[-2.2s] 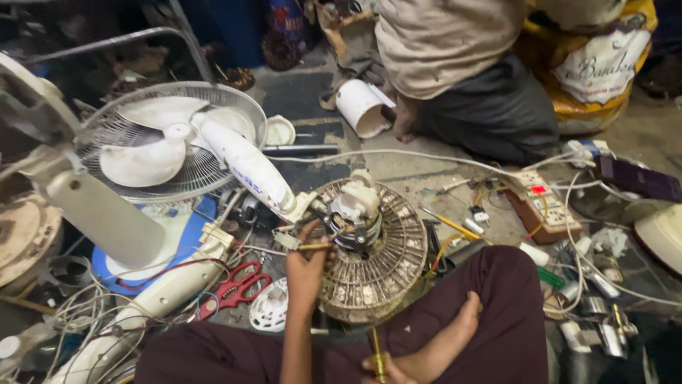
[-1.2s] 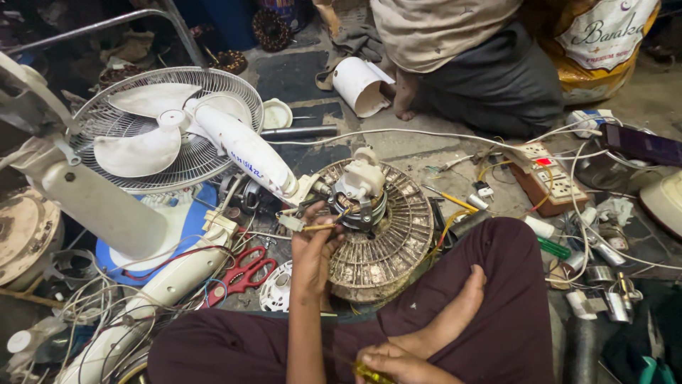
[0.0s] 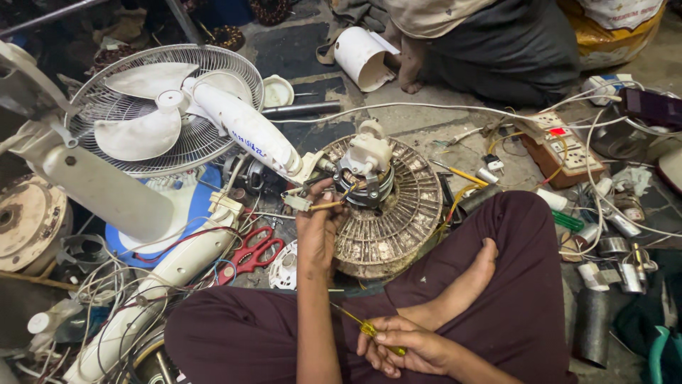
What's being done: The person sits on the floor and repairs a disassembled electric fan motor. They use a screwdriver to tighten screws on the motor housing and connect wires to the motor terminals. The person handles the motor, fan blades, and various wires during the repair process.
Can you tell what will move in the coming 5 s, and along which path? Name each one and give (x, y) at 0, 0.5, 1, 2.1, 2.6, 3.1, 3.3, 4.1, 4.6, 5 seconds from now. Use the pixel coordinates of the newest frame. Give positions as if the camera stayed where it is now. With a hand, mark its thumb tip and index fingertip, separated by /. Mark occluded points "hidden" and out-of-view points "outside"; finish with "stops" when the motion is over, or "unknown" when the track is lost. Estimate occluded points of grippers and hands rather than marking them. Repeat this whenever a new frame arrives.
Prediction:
yellow-handled screwdriver: (369, 330) (369, 330) (369, 328) (368, 324) (369, 322) (369, 323) (369, 322) (370, 325) (372, 337) (360, 285)
left hand: (331, 195)/(329, 182) (337, 196)/(332, 180) (338, 197)/(332, 178) (333, 195)/(330, 181) (335, 200)/(331, 187) (337, 201)/(331, 186) (336, 200)/(330, 179) (340, 203)/(339, 182) (337, 204)/(339, 191) (324, 210)/(326, 202)
right hand: (378, 336)/(367, 349) (380, 336)/(367, 349) (380, 336)/(367, 347) (377, 329)/(369, 344) (378, 329)/(368, 343) (378, 329)/(368, 343) (379, 329)/(369, 344) (379, 332)/(369, 345) (381, 350)/(366, 360) (365, 303)/(340, 304)

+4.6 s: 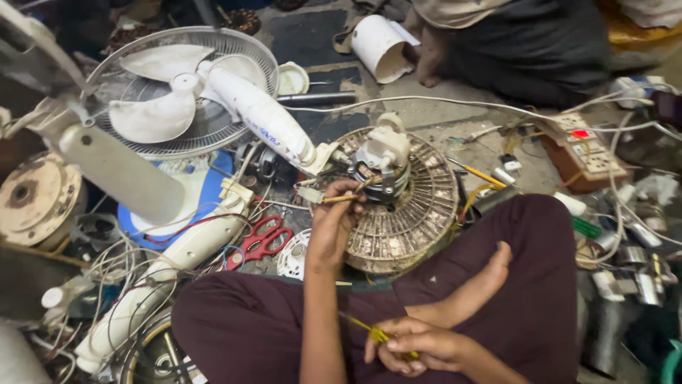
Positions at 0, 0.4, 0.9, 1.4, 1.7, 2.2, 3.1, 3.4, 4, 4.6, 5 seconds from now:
yellow-handled screwdriver: (378, 335) (369, 282) (473, 146) (432, 137) (424, 132) (417, 142) (409, 194) (405, 218) (409, 227) (413, 235) (444, 127)
fan motor assembly with dirty grille and white arm: (382, 171) (375, 174) (373, 205) (357, 155) (356, 164) (362, 167) (372, 170) (375, 174) (378, 190) (375, 186) (354, 149)
left hand: (350, 197)/(352, 184) (336, 202)/(338, 194) (326, 245)/(329, 250) (348, 165)/(351, 125) (345, 181)/(352, 138) (354, 180)/(347, 133) (349, 179)/(349, 143) (350, 178)/(350, 134) (354, 184)/(359, 141) (355, 180)/(361, 140) (352, 171)/(346, 114)
right hand: (387, 348)/(371, 357) (374, 301)/(348, 300) (483, 152)/(481, 143) (415, 134)/(418, 151) (405, 133)/(399, 132) (385, 164)/(383, 133) (387, 203)/(404, 157) (385, 224)/(411, 178) (395, 243)/(416, 211) (399, 237)/(422, 204) (470, 129)/(445, 124)

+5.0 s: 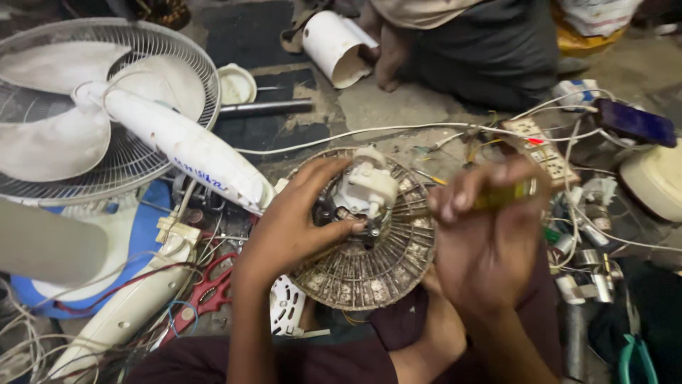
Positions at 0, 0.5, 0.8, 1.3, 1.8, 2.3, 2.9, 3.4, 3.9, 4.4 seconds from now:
yellow-handled screwdriver: (485, 199) (554, 84) (542, 152) (454, 216) (437, 215) (405, 180) (390, 181) (359, 207) (360, 209) (470, 209)
left hand: (361, 229)/(346, 161) (360, 220)/(354, 164) (359, 222)/(350, 162) (360, 223)/(353, 167) (359, 223)/(354, 167) (356, 219)/(356, 166) (354, 221)/(354, 168) (353, 221)/(353, 169) (353, 219)/(353, 167) (358, 219)/(359, 167)
right hand: (521, 208)/(483, 195) (613, 36)/(543, 111) (561, 119)/(530, 180) (475, 189)/(448, 195) (498, 200)/(471, 195) (465, 152)/(441, 155) (436, 163)/(416, 147) (394, 168)/(381, 184) (408, 168)/(392, 184) (520, 186)/(484, 207)

